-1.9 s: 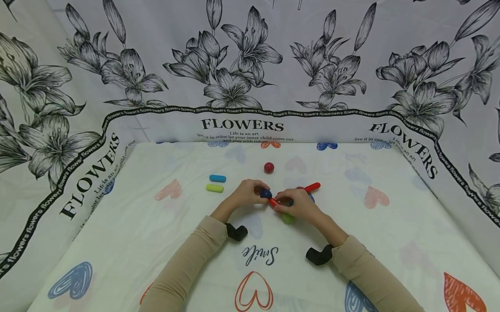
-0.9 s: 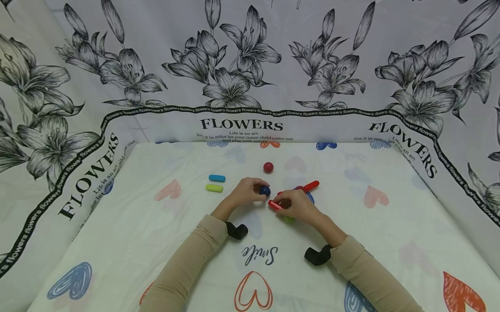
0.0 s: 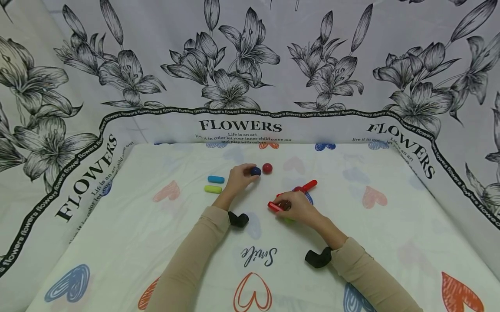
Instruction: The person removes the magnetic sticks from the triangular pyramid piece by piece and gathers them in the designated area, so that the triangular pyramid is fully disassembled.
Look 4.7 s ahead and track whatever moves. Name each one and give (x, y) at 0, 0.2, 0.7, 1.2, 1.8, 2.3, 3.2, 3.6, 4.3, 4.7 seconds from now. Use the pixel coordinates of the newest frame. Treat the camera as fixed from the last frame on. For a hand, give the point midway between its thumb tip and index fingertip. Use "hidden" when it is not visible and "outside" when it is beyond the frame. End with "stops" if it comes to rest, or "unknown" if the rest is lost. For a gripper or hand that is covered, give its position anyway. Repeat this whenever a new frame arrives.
left hand: (252, 171) (251, 169) (252, 166) (252, 165) (250, 164) (248, 166) (264, 191) (271, 206) (278, 213) (278, 214)
right hand: (269, 210) (269, 211) (269, 211) (269, 211) (275, 209) (280, 212) (283, 219) stops

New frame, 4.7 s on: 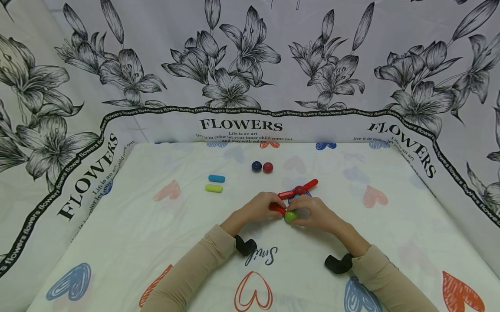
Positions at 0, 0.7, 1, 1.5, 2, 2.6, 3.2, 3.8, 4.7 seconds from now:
red magnetic stick: (277, 208) (277, 209) (272, 209) (262, 205) (246, 204) (229, 202) (215, 200) (209, 198) (209, 200)
left hand: (279, 213) (278, 215) (273, 214) (263, 210) (248, 208) (230, 205) (216, 203) (209, 200) (218, 201)
right hand: (284, 219) (284, 219) (286, 217) (284, 217) (283, 217) (282, 216) (282, 216) (286, 213) (288, 207)

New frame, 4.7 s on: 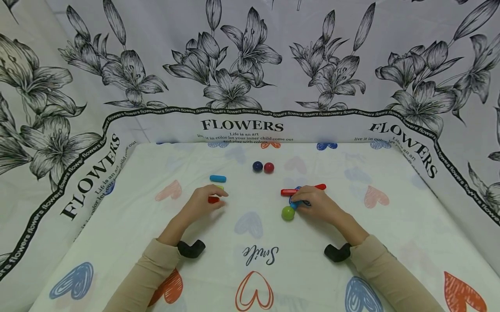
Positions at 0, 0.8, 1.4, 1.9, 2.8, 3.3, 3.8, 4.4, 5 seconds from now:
green magnetic ball: (287, 213) (283, 212) (282, 212) (282, 210) (282, 212) (278, 211) (271, 200) (261, 189) (253, 179)
red magnetic stick: (320, 187) (328, 197) (330, 200) stops
left hand: (219, 201) (252, 209) (273, 209) (281, 211) (282, 213) (278, 213) (270, 201) (259, 190) (250, 178)

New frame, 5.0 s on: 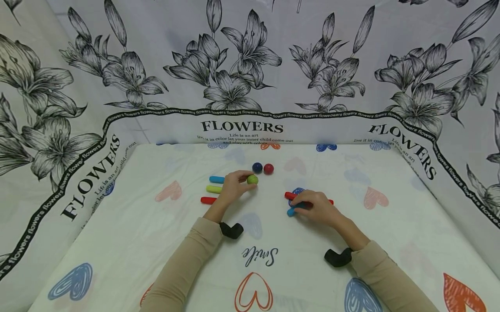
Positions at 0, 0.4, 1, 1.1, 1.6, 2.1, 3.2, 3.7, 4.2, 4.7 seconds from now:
green magnetic ball: (252, 180) (248, 173) (245, 168) stops
red magnetic stick: (291, 196) (291, 196) (292, 197) (292, 197) (293, 196) (293, 197) (286, 199) (281, 203) (277, 207) (274, 209)
light blue magnetic stick: (295, 210) (294, 210) (295, 209) (295, 209) (296, 209) (296, 210) (290, 213) (286, 218) (281, 221) (278, 224)
red magnetic ball: hidden (305, 202) (307, 200) (306, 200) (308, 201) (307, 200) (301, 204) (297, 206) (292, 210) (289, 213)
red magnetic stick: (330, 202) (325, 202) (317, 202) (317, 202) (318, 202) (318, 202) (312, 204) (309, 207) (305, 210) (302, 212)
left hand: (249, 179) (245, 171) (241, 165) (242, 165) (242, 164) (240, 164) (257, 178) (267, 198) (271, 207) (272, 211)
right hand: (288, 210) (292, 208) (295, 204) (296, 204) (301, 201) (301, 202) (295, 206) (291, 210) (286, 213) (282, 215)

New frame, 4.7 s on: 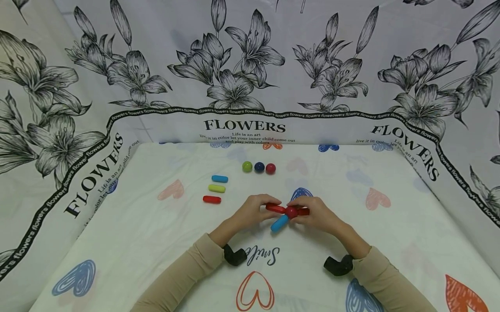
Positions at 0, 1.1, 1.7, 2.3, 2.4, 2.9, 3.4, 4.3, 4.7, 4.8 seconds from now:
red magnetic stick: (276, 209) (262, 203) (239, 202) (227, 206) (225, 207) (213, 209) (209, 210) stops
left hand: (275, 210) (259, 206) (236, 205) (223, 209) (221, 210) (210, 212) (205, 212) (210, 211) (225, 210) (228, 211)

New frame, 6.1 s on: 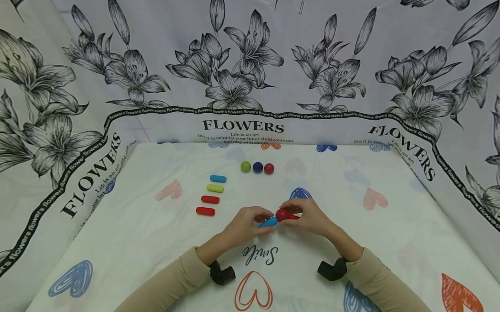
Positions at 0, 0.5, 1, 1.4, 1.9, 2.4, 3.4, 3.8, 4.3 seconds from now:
red magnetic stick: (205, 211) (205, 211) (205, 211) (205, 211) (205, 211) (207, 210) (210, 207) (212, 204) (214, 202)
light blue magnetic stick: (268, 223) (265, 222) (260, 222) (253, 219) (237, 216) (223, 213) (202, 214) (204, 210) (206, 207)
left hand: (270, 225) (268, 225) (262, 224) (254, 223) (238, 220) (222, 218) (201, 218) (203, 213) (204, 210)

